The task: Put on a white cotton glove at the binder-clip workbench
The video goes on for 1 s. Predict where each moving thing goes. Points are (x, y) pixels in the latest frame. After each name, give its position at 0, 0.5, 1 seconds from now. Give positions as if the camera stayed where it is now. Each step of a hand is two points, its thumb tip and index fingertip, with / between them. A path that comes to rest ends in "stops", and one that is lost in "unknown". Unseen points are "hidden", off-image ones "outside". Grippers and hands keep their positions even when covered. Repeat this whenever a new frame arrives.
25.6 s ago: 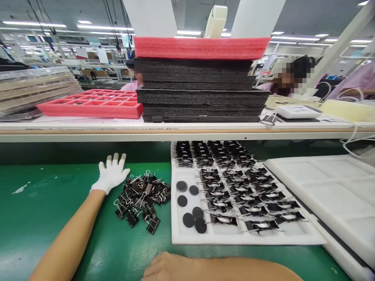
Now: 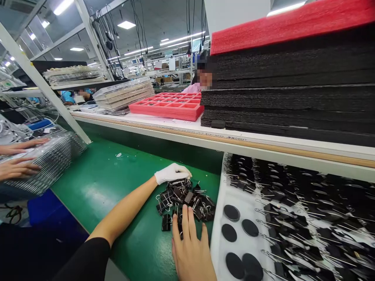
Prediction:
black binder clip: (186, 183) (176, 166) (180, 168)
left hand: (189, 175)/(189, 180) (178, 155)/(178, 162) (179, 156)/(185, 159)

